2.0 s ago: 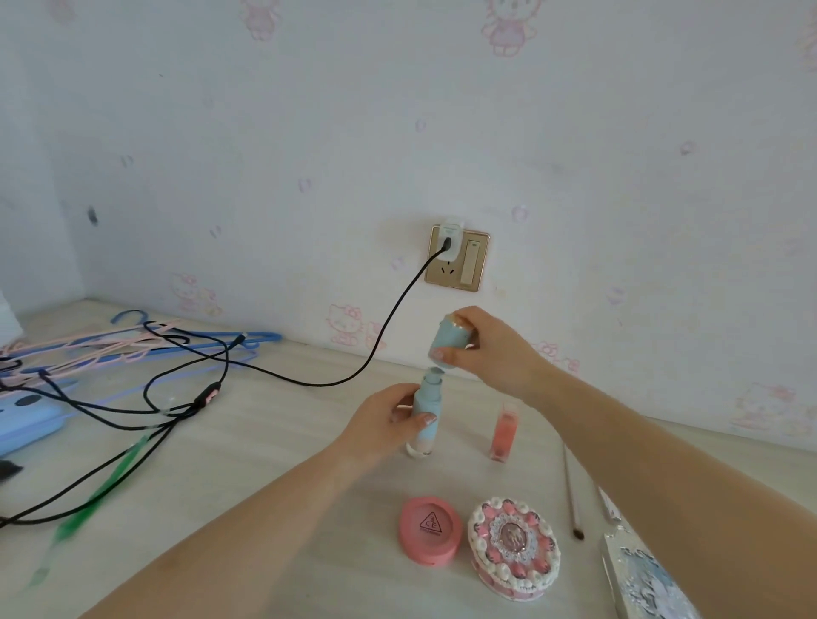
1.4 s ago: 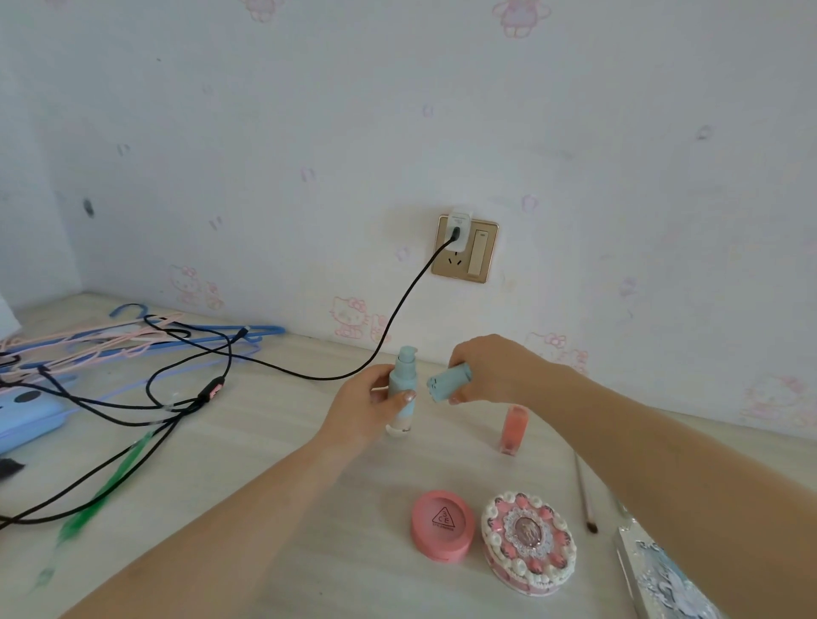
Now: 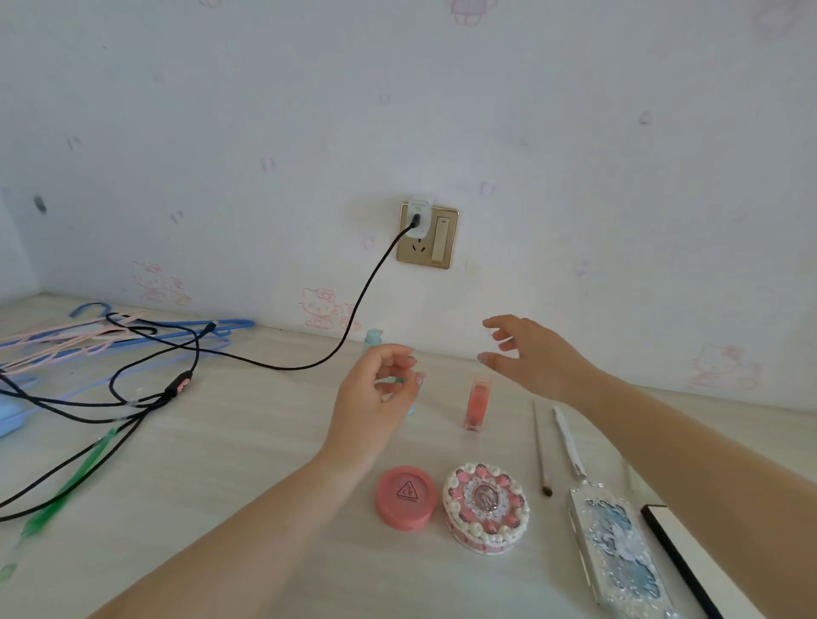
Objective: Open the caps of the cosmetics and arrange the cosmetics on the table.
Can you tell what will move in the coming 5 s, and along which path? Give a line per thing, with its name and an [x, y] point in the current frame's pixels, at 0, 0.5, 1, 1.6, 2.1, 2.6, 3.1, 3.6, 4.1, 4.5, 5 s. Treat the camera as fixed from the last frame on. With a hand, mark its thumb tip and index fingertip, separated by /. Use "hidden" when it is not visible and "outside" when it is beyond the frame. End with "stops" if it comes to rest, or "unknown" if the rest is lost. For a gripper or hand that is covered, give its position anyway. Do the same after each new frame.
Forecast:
coral lip gloss bottle: [476, 410] [480, 410] [495, 394] [476, 406] [477, 409] [467, 404] [452, 403] [433, 399] [451, 391] [478, 408] [465, 408]
coral lip gloss cap with applicator: [481, 384] [482, 382] [519, 383] [522, 394] [523, 401] [513, 402] [506, 402] [513, 393] [548, 385] [520, 390] [490, 411]
left hand: [419, 375]/[415, 354] [482, 403]/[474, 371] [505, 404]/[505, 388] [494, 413]/[493, 388] [491, 418]/[492, 391] [484, 416]/[485, 393] [466, 414]/[471, 394] [443, 409]/[446, 393] [456, 402]/[454, 387] [481, 411]/[474, 399] [470, 416]/[461, 402]
right hand: [476, 354]/[480, 323] [476, 390]/[474, 373] [506, 359]/[509, 358] [500, 422]/[496, 371] [498, 419]/[503, 386] [502, 407]/[504, 396] [501, 394]/[494, 392] [518, 403]/[501, 384] [537, 399]/[531, 369] [510, 401]/[516, 385] [481, 419]/[483, 405]

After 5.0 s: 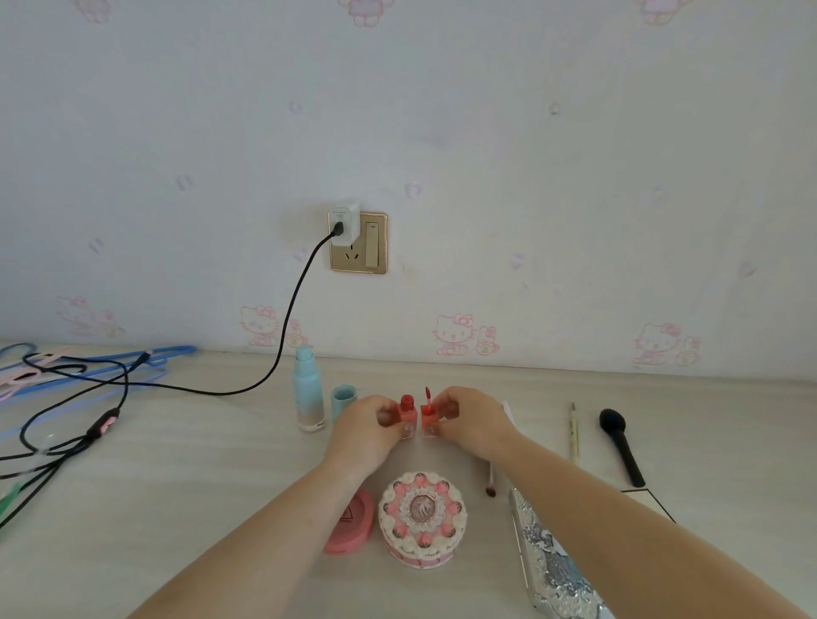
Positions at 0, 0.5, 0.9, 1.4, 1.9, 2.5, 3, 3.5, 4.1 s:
thin pink makeup brush: [490, 475] [490, 475] [490, 475] [490, 475] [479, 455] [467, 435] [344, 460] [203, 518] [220, 520]
left hand: [413, 423]/[405, 410] [407, 420]/[404, 409] [393, 427]/[375, 390] [479, 437]/[469, 423] [479, 451]/[462, 460] [445, 430]/[444, 431] [284, 464]/[287, 455] [136, 524]/[147, 516] [155, 525]/[147, 528]
right hand: [425, 425]/[426, 411] [427, 422]/[428, 408] [480, 391]/[484, 384] [517, 421]/[501, 409] [499, 440]/[469, 434] [478, 419]/[471, 413] [400, 461]/[397, 453] [266, 513]/[276, 508] [275, 512]/[281, 504]

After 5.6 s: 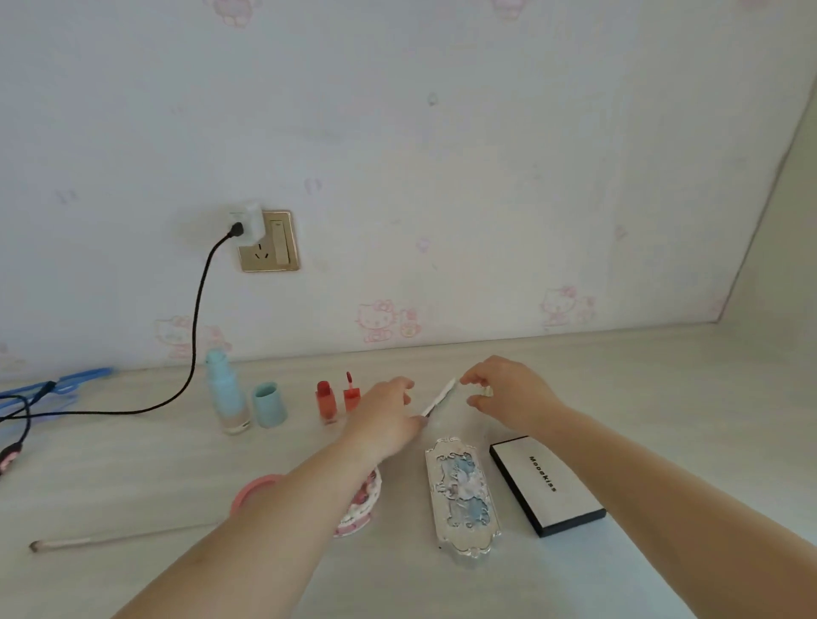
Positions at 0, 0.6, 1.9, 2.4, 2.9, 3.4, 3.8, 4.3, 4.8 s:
silver makeup pen with black collar: [439, 398] [427, 407] [268, 467] [228, 485] [192, 503] [130, 518] [70, 546] [81, 558] [66, 569]
silver makeup pen cap: hidden hidden [327, 453] [281, 485] [249, 501] [200, 509] [172, 522] [167, 552] [167, 552]
left hand: [427, 414]/[413, 380] [426, 405]/[418, 400] [250, 491]/[260, 473] [205, 500]/[224, 478] [165, 516]/[186, 492] [92, 535]/[129, 515] [24, 570]/[72, 543] [58, 579]/[67, 549] [43, 594]/[73, 556]
right hand: [468, 396]/[458, 377] [440, 393]/[430, 392] [322, 464]/[317, 457] [268, 467]/[290, 499] [245, 481]/[261, 523] [194, 495]/[198, 538] [157, 534]/[146, 531] [134, 566]/[152, 541] [139, 561]/[154, 537]

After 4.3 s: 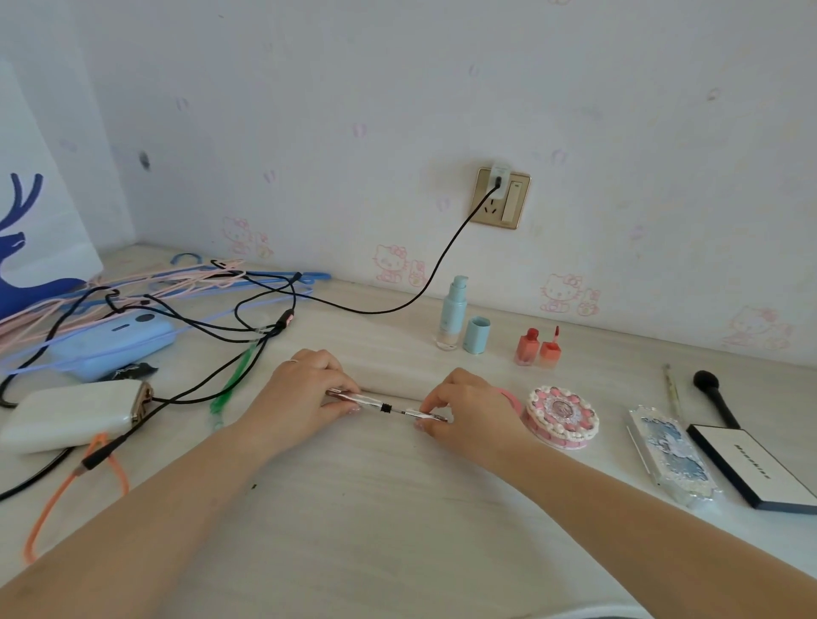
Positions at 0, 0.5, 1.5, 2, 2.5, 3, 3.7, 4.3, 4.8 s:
pale yellow eyebrow pencil: [673, 393] [673, 393] [673, 393] [673, 393] [649, 390] [655, 346] [516, 378] [486, 363] [488, 360]
left hand: [357, 408]/[360, 390] [363, 412]/[360, 398] [567, 386]/[574, 374] [691, 396]/[665, 376] [650, 386]/[632, 383] [642, 338]/[640, 338] [509, 381]/[496, 375] [407, 373]/[411, 374] [431, 385]/[430, 384]
right hand: [415, 416]/[418, 405] [412, 415]/[414, 403] [616, 403]/[607, 385] [711, 383]/[686, 369] [675, 394]/[662, 391] [676, 352]/[666, 346] [529, 380]/[512, 373] [482, 377]/[476, 364] [461, 367]/[459, 360]

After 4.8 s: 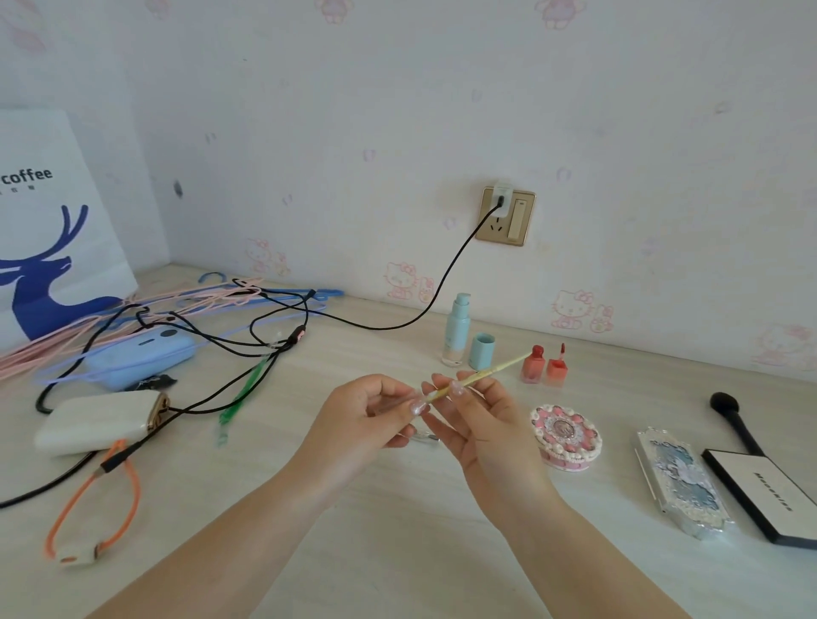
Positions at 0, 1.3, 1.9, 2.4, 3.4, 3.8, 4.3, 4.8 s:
pale yellow eyebrow pencil: [475, 378] [400, 448] [407, 452] [425, 456] stops
clear pencil cap: [398, 408] [333, 440] [326, 445] hidden hidden hidden hidden hidden
black powder brush: [737, 421] [737, 421] [737, 421] [737, 421] [737, 421] [720, 409] [695, 391] [436, 444]
left hand: [420, 402]/[419, 400] [351, 457]/[359, 434] [346, 464]/[354, 432] [362, 426]/[377, 406] [713, 428]/[720, 405] [713, 409]/[719, 394] [677, 398]/[677, 384] [418, 455]/[419, 435]
right hand: [449, 384]/[447, 377] [421, 449]/[411, 439] [420, 455]/[413, 432] [443, 433]/[439, 408] [738, 429]/[739, 430] [745, 423]/[722, 419] [713, 404]/[704, 388] [477, 456]/[467, 435]

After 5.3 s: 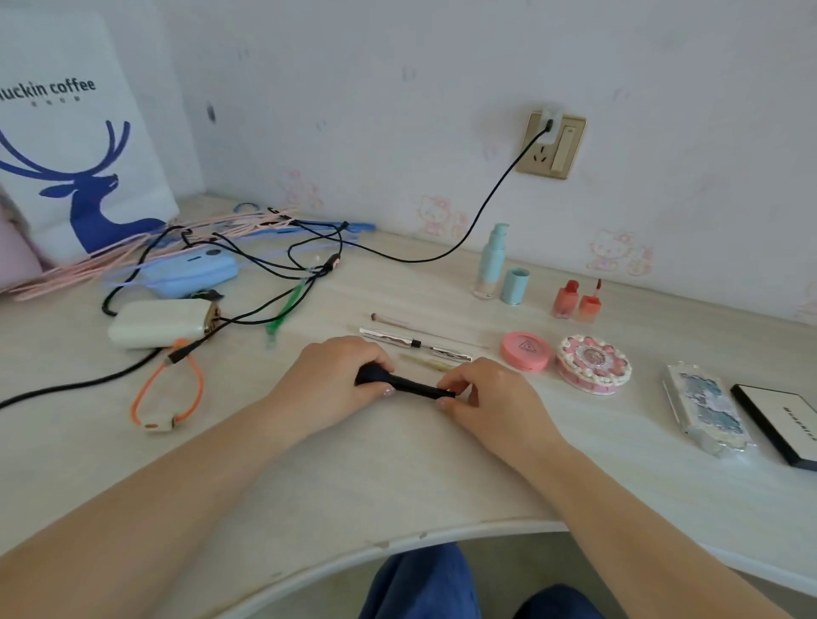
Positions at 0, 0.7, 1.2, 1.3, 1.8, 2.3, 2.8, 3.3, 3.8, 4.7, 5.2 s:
black powder brush: [402, 383] [436, 371] stops
round pink blush compact: [525, 351] [525, 351] [525, 351] [525, 351] [534, 324] [596, 279] [679, 308] [686, 306] [678, 316] [656, 328] [656, 328]
left hand: [393, 388]/[394, 370] [408, 361]/[411, 339] [512, 350]/[512, 312] [521, 357]/[518, 315] [528, 338]/[530, 305] [599, 264]/[598, 278] [671, 289]/[682, 294] [661, 297]/[686, 298] [648, 308]/[665, 300] [649, 294]/[655, 284] [595, 389]/[577, 332]
right hand: [441, 397]/[436, 384] [466, 377]/[467, 366] [552, 355]/[546, 320] [543, 361]/[539, 320] [541, 334]/[528, 318] [611, 272]/[593, 275] [703, 271]/[687, 296] [781, 293]/[750, 285] [744, 303]/[726, 304] [746, 292]/[736, 289] [617, 366]/[602, 322]

